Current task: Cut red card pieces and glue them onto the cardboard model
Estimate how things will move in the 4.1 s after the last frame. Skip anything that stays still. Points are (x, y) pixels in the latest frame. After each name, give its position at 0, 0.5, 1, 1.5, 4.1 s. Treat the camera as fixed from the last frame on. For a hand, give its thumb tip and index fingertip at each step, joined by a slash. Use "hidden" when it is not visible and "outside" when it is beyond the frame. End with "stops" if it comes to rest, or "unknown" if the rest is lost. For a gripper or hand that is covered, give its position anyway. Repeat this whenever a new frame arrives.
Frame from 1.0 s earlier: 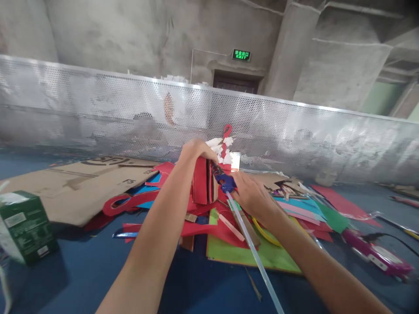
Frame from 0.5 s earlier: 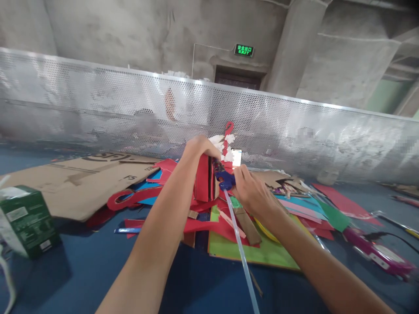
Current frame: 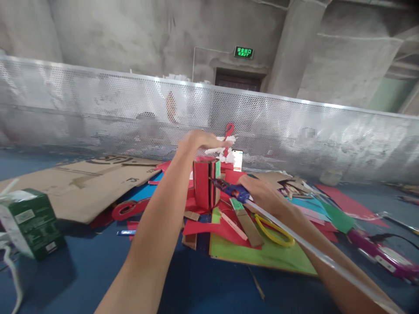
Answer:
blue hot glue gun: (236, 192) (263, 176) (274, 181) (271, 188) (271, 197)
right hand: (238, 195)/(239, 193) (264, 181)/(259, 189) (267, 192)/(271, 188) (264, 198)/(272, 197) (236, 187)/(243, 207)

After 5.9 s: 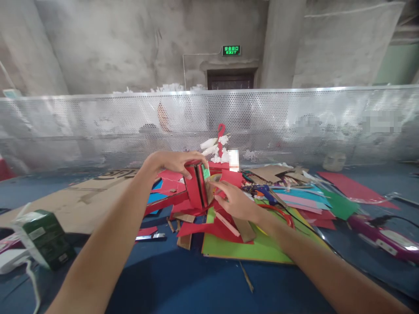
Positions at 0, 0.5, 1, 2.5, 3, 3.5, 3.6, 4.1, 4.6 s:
red cardboard model: (198, 186) (205, 192) stops
blue hot glue gun: (264, 191) (264, 191) (264, 191) (264, 191) (258, 182) (248, 169) (238, 176) (226, 177) (226, 179)
right hand: (216, 196)/(208, 183) (217, 185)/(218, 178) (216, 187)/(220, 182) (260, 194)/(278, 195) unknown

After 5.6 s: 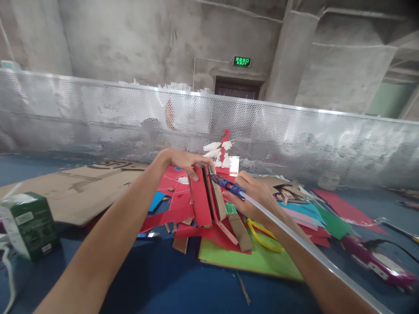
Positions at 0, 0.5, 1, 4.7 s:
blue hot glue gun: (230, 186) (230, 190) (232, 192) (275, 196)
right hand: (228, 193)/(236, 192) (227, 197)/(237, 196) (229, 199)/(240, 197) (272, 205)/(280, 207)

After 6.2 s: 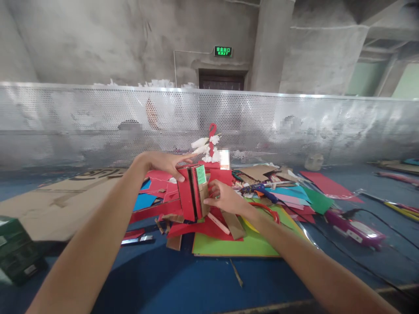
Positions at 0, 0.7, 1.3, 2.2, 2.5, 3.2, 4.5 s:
red cardboard model: (194, 192) (216, 163) (220, 165) (219, 165) (216, 166) (208, 175) (203, 179)
left hand: (184, 181)/(200, 156) (213, 178)/(227, 152) (218, 178)/(229, 153) (217, 179)/(229, 151) (210, 182)/(229, 152) (197, 175)/(212, 150) (196, 165)/(205, 155)
right hand: (204, 202)/(206, 189) (226, 174)/(230, 169) (230, 172)/(233, 172) (230, 174)/(232, 171) (227, 179)/(230, 170) (216, 175)/(219, 165) (212, 184)/(215, 163)

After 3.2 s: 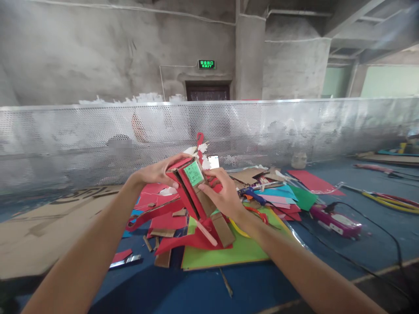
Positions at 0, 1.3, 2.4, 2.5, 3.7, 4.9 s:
red cardboard model: (192, 186) (183, 192) (159, 188) (157, 186) (167, 186) (164, 187)
brown cardboard strip with green label: (223, 229) (223, 229) (223, 229) (221, 227) (232, 220) (233, 208)
left hand: (181, 187)/(195, 161) (181, 176)/(191, 166) (161, 181)/(169, 165) (161, 180)/(166, 163) (170, 176)/(174, 165) (187, 170)/(187, 169)
right hand: (200, 185)/(202, 175) (198, 194)/(201, 173) (214, 203)/(214, 197) (213, 211)/(214, 203) (215, 201)/(208, 203) (212, 204)/(209, 197)

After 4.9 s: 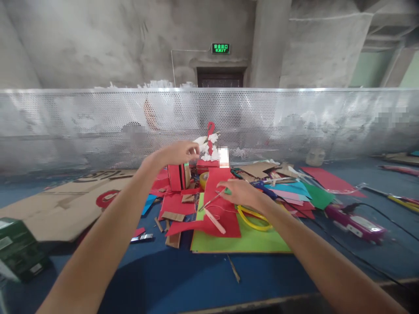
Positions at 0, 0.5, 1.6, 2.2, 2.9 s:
brown cardboard strip with green label: (244, 199) (237, 207) (275, 186) (256, 194) (256, 208)
left hand: (198, 158)/(197, 158) (197, 193)/(199, 191) (178, 191)/(171, 190) (183, 191)/(181, 190) (213, 207)/(202, 195)
right hand: (221, 194)/(217, 187) (216, 202)/(215, 201) (258, 165)/(256, 163) (238, 173)/(235, 171) (228, 188)/(226, 186)

